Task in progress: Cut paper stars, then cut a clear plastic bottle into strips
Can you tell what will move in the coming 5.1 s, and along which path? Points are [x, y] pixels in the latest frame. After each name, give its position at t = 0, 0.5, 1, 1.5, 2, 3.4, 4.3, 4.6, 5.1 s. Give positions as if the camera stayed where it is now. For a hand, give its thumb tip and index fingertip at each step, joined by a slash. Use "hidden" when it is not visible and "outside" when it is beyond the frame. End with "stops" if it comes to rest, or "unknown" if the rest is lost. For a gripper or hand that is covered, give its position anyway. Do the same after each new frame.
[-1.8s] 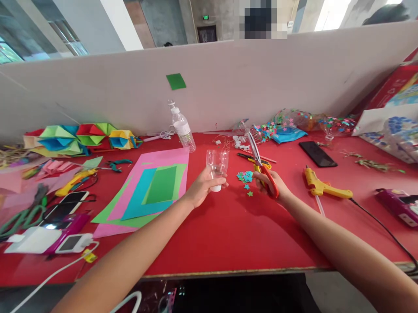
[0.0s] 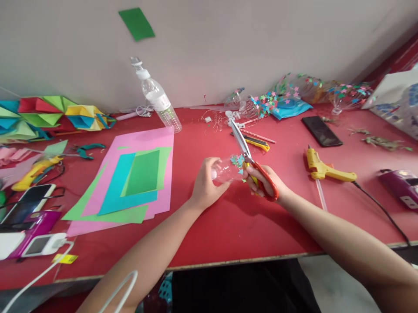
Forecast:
clear plastic bottle top with white cap: [227, 170] [231, 170] [233, 172] [232, 164] [228, 145] [205, 145] [185, 144] stops
scissors with red and yellow handles: [251, 162] [248, 161] [254, 164] [257, 160] [257, 142] [243, 152] [229, 179] [230, 180] [225, 185]
left hand: [232, 180]/[220, 161] [229, 177]/[225, 159] [229, 179]/[221, 156] [222, 168]/[209, 153] [221, 138]/[226, 143] [200, 145]/[204, 140] [185, 148]/[188, 139] stops
right hand: [244, 167]/[246, 178] [244, 178]/[252, 185] [246, 176]/[253, 184] [246, 170]/[254, 178] [245, 154]/[250, 160] [234, 158]/[242, 167] [225, 192]/[244, 196] [223, 195]/[242, 198] [217, 198]/[239, 201]

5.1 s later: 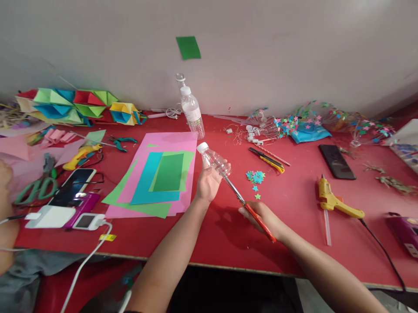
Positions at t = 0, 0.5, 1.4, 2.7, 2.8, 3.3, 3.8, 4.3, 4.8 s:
clear plastic bottle top with white cap: [214, 160] [213, 160] [217, 162] [225, 165] [226, 166] [227, 166] [228, 168] stops
scissors with red and yellow handles: [243, 202] [241, 203] [243, 201] [245, 197] [247, 198] stops
left hand: [213, 166]/[214, 153] [204, 158]/[214, 154] [212, 162]/[217, 157] [222, 166]/[225, 159] stops
right hand: [235, 213]/[253, 218] [234, 214]/[251, 218] [235, 210]/[249, 219] [239, 204]/[250, 218] [240, 203]/[250, 217] stops

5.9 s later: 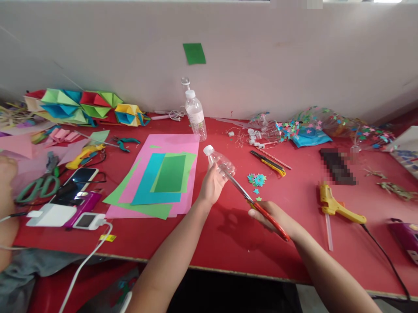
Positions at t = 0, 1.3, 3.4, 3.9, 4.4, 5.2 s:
clear plastic bottle top with white cap: [219, 163] [221, 162] [230, 167] [230, 166] [232, 169] [227, 165]
left hand: [217, 160]/[221, 158] [215, 159]/[223, 159] [228, 171]/[228, 160] [228, 171]/[228, 161] [233, 173]/[231, 159] [223, 166]/[225, 158]
right hand: [246, 215]/[262, 219] [245, 208]/[257, 218] [244, 205]/[254, 218] stops

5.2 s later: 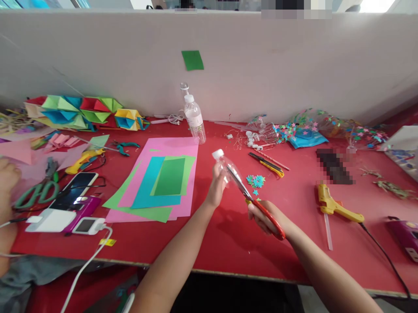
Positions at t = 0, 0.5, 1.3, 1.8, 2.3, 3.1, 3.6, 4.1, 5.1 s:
clear plastic bottle top with white cap: [225, 167] [213, 162] [220, 166] [220, 166] [220, 166] [218, 164] [221, 165] [222, 165] [225, 167]
left hand: [222, 167]/[223, 160] [212, 164]/[215, 160] [220, 167]/[221, 161] [221, 168]/[220, 162] [221, 168]/[220, 162] [220, 167]/[219, 160] [223, 169]/[218, 156] [221, 166]/[218, 157] [225, 172]/[223, 161]
right hand: [244, 204]/[253, 219] [245, 214]/[264, 218] [247, 209]/[255, 220] [246, 209]/[255, 219] [246, 209]/[255, 219] [242, 211]/[256, 220] [241, 209]/[255, 220] [241, 208]/[252, 221] [243, 205]/[253, 219]

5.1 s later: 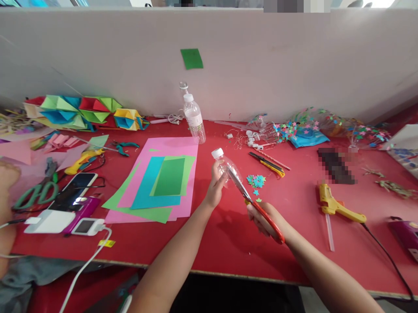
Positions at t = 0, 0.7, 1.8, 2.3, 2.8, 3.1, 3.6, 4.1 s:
scissors with red and yellow handles: [250, 200] [252, 199] [254, 197] [255, 198] [258, 186] [262, 184] [252, 191] [249, 192]
left hand: [225, 172]/[223, 161] [230, 173]/[228, 162] [234, 177]/[231, 163] [233, 176]/[230, 163] [217, 164]/[221, 161] [219, 165]/[221, 164] [227, 170]/[224, 165] [231, 171]/[228, 168]
right hand: [243, 205]/[253, 220] [244, 204]/[253, 218] [245, 204]/[257, 217] [244, 204]/[258, 217] [249, 195]/[254, 205] [252, 191]/[254, 200] [244, 198]/[252, 205] [240, 200]/[251, 206]

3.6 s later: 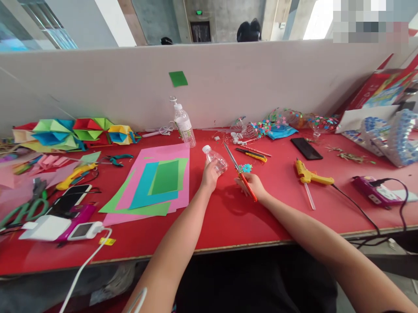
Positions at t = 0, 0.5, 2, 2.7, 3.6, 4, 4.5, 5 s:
clear plastic bottle top with white cap: [216, 160] [219, 160] [231, 165] [230, 171] [209, 158] [203, 158] [204, 158] [206, 158]
scissors with red and yellow handles: [240, 172] [238, 173] [248, 164] [240, 180] [245, 179] [244, 180] [241, 180] [240, 183]
left hand: [217, 158]/[214, 157] [220, 158]/[218, 158] [230, 159]/[231, 161] [232, 169]/[234, 165] [209, 162]/[208, 152] [205, 163]/[200, 150] [209, 160]/[202, 152] [213, 158]/[206, 154]
right hand: [234, 179]/[242, 184] [232, 181]/[242, 185] [243, 172]/[250, 176] [241, 187]/[250, 184] [241, 190]/[254, 191] [240, 191]/[256, 190] [237, 186]/[247, 196] [236, 191]/[246, 199]

